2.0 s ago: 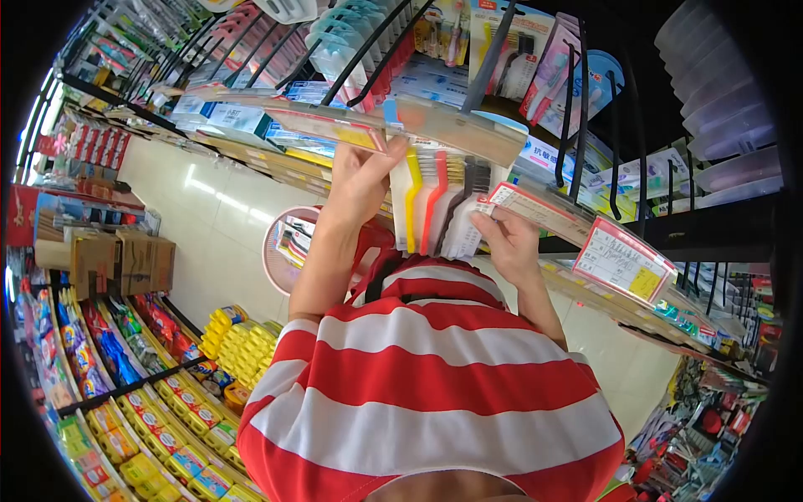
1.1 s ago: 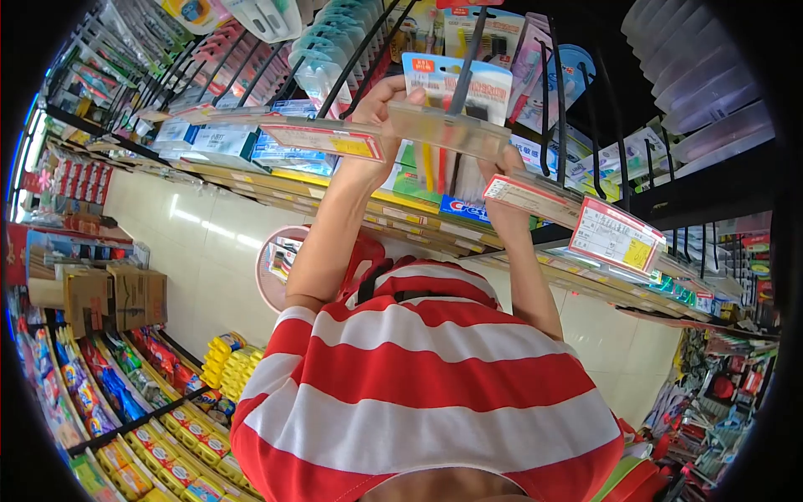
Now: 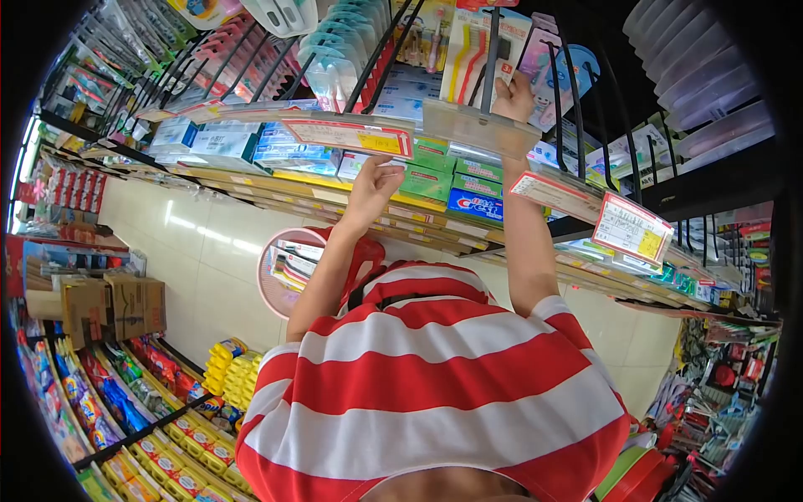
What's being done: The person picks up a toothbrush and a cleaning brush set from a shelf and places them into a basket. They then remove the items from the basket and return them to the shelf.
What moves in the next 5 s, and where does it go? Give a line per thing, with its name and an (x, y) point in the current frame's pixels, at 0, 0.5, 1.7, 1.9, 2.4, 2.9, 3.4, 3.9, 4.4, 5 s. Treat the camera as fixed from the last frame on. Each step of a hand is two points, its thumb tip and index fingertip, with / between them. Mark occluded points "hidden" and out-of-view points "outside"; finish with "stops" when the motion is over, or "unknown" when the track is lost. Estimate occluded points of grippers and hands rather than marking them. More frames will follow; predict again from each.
multicolor toothbrush multipack: hidden hidden (293, 271) (293, 271) (291, 268) (295, 259) (388, 210) (461, 190) (464, 171) (475, 98)
left hand: (403, 177)/(391, 158) (398, 190)/(392, 172) (316, 305)/(314, 309) (308, 288)/(303, 295) (311, 278)/(314, 286) (315, 294)/(314, 287) (370, 249)/(372, 239) (425, 222)/(421, 217) (424, 214)/(424, 208) (429, 147)/(425, 140)
right hand: (498, 80)/(502, 71) (497, 68)/(500, 61) (455, 150)/(467, 129) (426, 199)/(431, 178) (404, 226)/(405, 206) (365, 234)/(359, 223) (405, 218)/(410, 199) (484, 201)/(494, 192) (488, 179)/(497, 179) (494, 112)/(503, 99)

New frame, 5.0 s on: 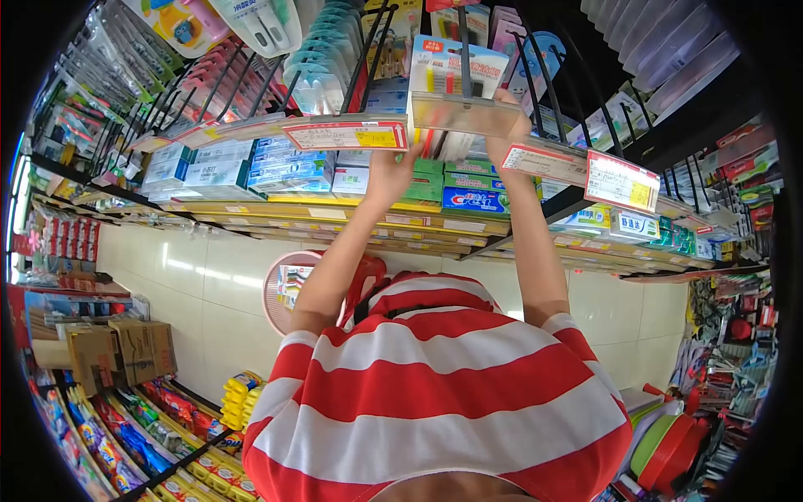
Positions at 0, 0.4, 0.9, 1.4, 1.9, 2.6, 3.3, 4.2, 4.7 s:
multicolor toothbrush multipack: (454, 94) (457, 58) (452, 52) (454, 46) (459, 55) stops
multicolor toothbrush multipack: (296, 275) (296, 275) (296, 275) (296, 275) (296, 275) (304, 283) (302, 284) (440, 196) (456, 165)
left hand: (417, 148)/(412, 142) (440, 106)/(431, 98) (440, 95)/(425, 86) (434, 86)/(419, 75) (379, 157)/(377, 150) (329, 303)/(330, 306) (315, 298)/(317, 294) (408, 250)/(410, 238) (432, 232)/(431, 211)
right hand: (474, 104)/(480, 91) (474, 70)/(483, 59) (475, 111)/(502, 86) (484, 141)/(503, 123) (475, 184)/(485, 165) (388, 253)/(386, 244) (387, 259)/(384, 251) (455, 213)/(455, 207) (482, 192)/(485, 186)

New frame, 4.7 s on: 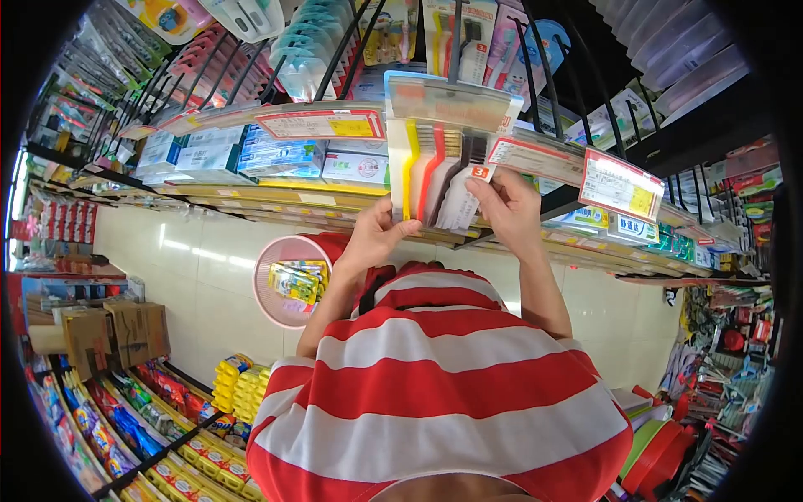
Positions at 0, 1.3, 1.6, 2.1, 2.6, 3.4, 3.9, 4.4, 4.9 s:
multicolor toothbrush multipack: (445, 156) (439, 41) (443, 33) (463, 45) stops
yellow children's toothbrush pack with green toy: (295, 281) (295, 281) (295, 281) (295, 281) (295, 281) (292, 279) (283, 281) (281, 240) (384, 198)
left hand: (418, 225)/(418, 202) (418, 103)/(410, 91) (425, 87)/(417, 80) (399, 116)/(392, 106) (321, 306)/(316, 309) (310, 289)/(308, 295) (298, 281)/(300, 282) (293, 277)/(294, 268) (368, 241)/(373, 228)
right hand: (470, 186)/(474, 179) (463, 70)/(468, 74) (469, 59)/(476, 63) (472, 80)/(484, 71) (411, 206)/(408, 187) (345, 244)/(339, 227) (342, 246)/(335, 233) (322, 235)/(319, 221) (410, 202)/(408, 198)

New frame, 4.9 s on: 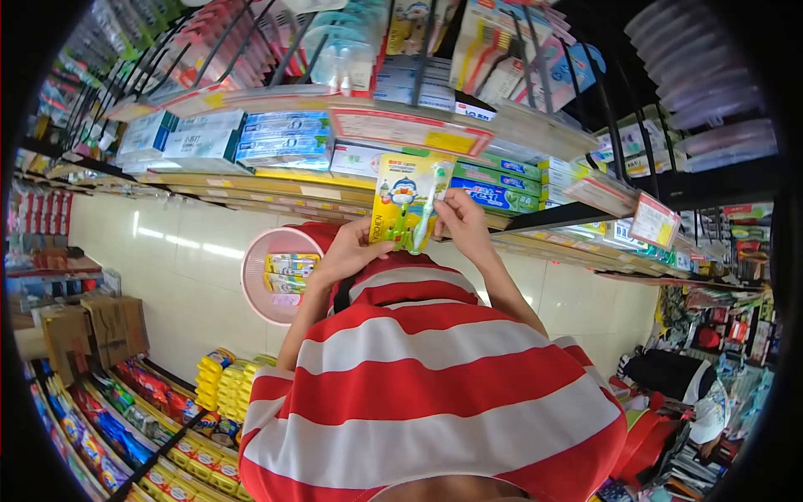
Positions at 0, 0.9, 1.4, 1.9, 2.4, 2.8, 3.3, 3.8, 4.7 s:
yellow children's toothbrush pack with green toy: (409, 201) (468, 189) (433, 145) (420, 171) (410, 151) (409, 119) (426, 59) (424, 28) (422, 25)
left hand: (392, 245)/(395, 230) (439, 233)/(441, 216) (407, 197)/(403, 182) (399, 207)/(395, 184) (385, 204)/(381, 180) (383, 186)/(377, 167) (397, 118)/(388, 108) (392, 66)/(407, 73) (319, 241)/(329, 239)
right hand: (437, 206)/(434, 201) (486, 202)/(483, 198) (460, 163)/(459, 162) (447, 181)/(447, 179) (443, 171)/(443, 163) (440, 147)/(440, 144) (448, 72)/(446, 70) (449, 41)/(449, 40) (431, 136)/(437, 115)

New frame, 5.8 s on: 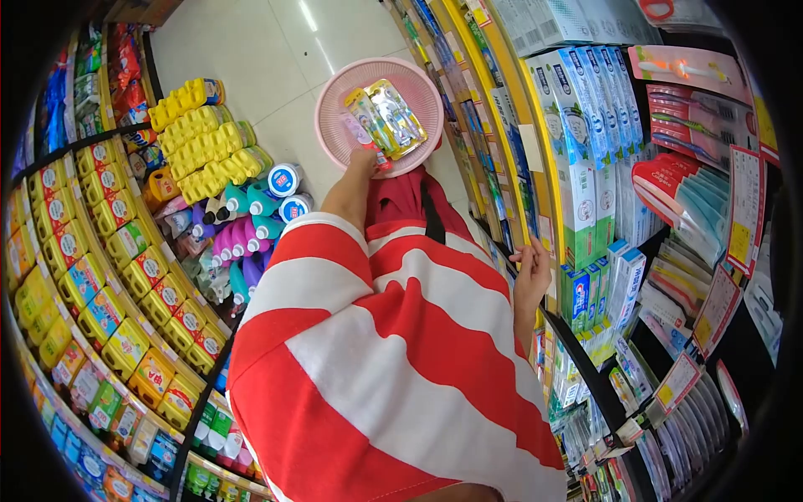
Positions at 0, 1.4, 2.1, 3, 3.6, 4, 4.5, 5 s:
pink and red Colgate toothbrush pack: (363, 139) (612, 308) (610, 323) (612, 331) (610, 344) (609, 371) (617, 360) (655, 341)
left hand: (375, 153)/(372, 149) (574, 270)/(576, 261) (555, 302)/(559, 293) (562, 322)/(565, 316) (565, 324)/(571, 317) (577, 343)/(584, 335) (576, 348)/(581, 339) (613, 326)/(619, 317)
right hand: (527, 251)/(531, 238) (616, 294)/(619, 291) (611, 320)/(616, 312) (615, 331)/(615, 323) (609, 355)/(609, 353) (606, 388)/(614, 380) (607, 374)/(612, 372) (650, 351)/(646, 349)

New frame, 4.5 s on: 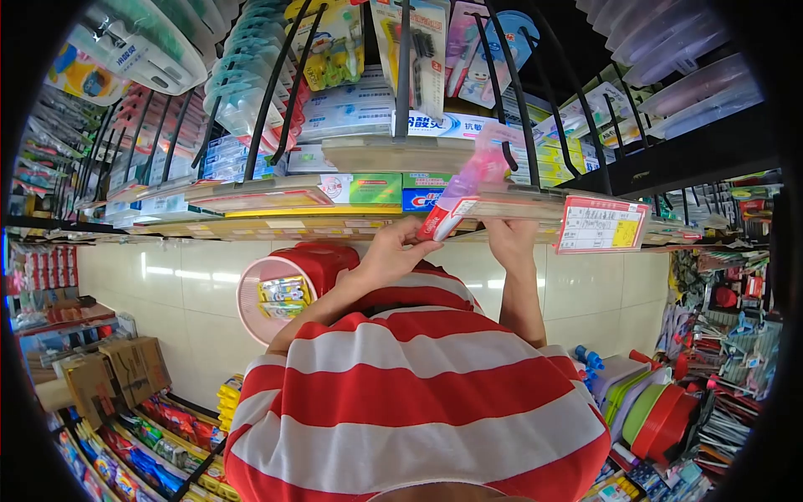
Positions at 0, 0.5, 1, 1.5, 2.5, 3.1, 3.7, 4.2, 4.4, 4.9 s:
pink and red Colgate toothbrush pack: (467, 183) (467, 104) (461, 60) (463, 58) (471, 70) stops
yellow children's toothbrush pack: (284, 292) (284, 292) (284, 292) (284, 292) (284, 292) (284, 292) (276, 294) (281, 294) (281, 295) (252, 298)
left hand: (437, 245)/(434, 232) (437, 177)/(433, 164) (446, 131)/(437, 114) (446, 125)/(436, 100) (354, 202)/(351, 188) (301, 312)/(299, 317) (305, 300)/(299, 305) (309, 315)/(299, 311) (291, 313)/(295, 315) (282, 320)/(274, 316)
right hand: (474, 208)/(472, 199) (467, 118)/(473, 122) (466, 70)/(474, 63) (467, 70)/(474, 65) (467, 99)/(481, 83) (377, 258)/(374, 252) (364, 280)/(361, 274) (359, 277)/(358, 273) (361, 275)/(360, 270) (326, 269)/(322, 259)

